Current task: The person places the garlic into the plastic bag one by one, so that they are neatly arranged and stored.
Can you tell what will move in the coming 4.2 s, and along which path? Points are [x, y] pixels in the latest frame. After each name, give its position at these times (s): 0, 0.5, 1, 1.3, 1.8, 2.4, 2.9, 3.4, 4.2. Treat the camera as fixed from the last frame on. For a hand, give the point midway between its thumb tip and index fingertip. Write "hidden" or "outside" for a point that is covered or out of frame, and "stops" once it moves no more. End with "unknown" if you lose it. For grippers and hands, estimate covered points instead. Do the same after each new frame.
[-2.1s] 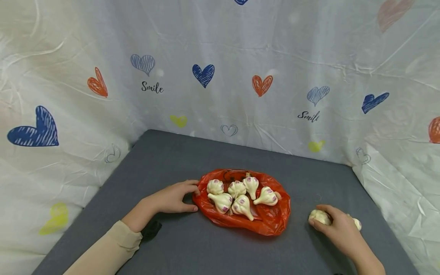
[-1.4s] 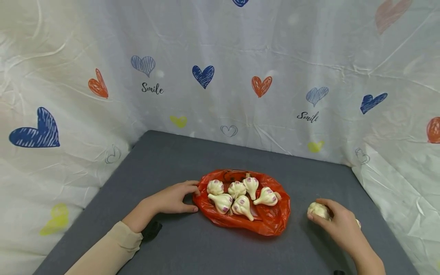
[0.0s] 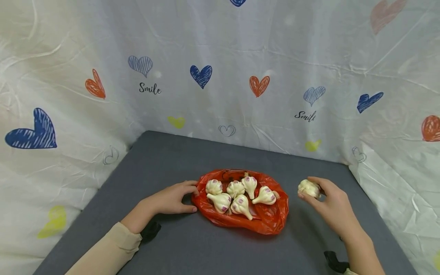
white garlic bulb: [309, 189] [298, 188] [283, 187] [274, 188] [262, 192] [256, 196] [253, 200] [251, 202] [251, 205]
right hand: [302, 187] [291, 187] [276, 186] [267, 189] [255, 191] [247, 197] [242, 200] stops

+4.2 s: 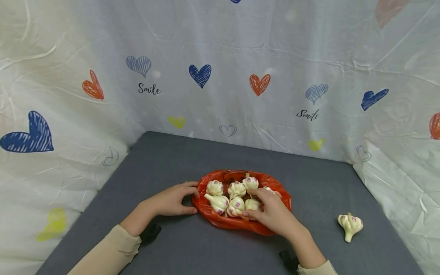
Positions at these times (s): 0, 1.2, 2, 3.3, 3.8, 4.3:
right hand: [243, 202] [250, 197] [265, 190] [300, 194] [308, 199] [318, 202]

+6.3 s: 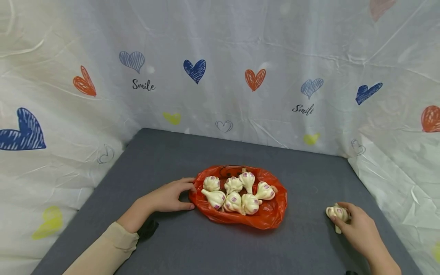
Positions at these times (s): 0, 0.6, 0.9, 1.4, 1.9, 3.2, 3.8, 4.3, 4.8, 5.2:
white garlic bulb: [337, 215] [334, 212] [331, 210] [324, 206] [319, 202] [302, 192] [285, 190] [275, 191] [272, 191] [268, 195]
right hand: [334, 209] [331, 206] [327, 204] [321, 202] [315, 199] [297, 189] [282, 187] [270, 188] [268, 189] [265, 193]

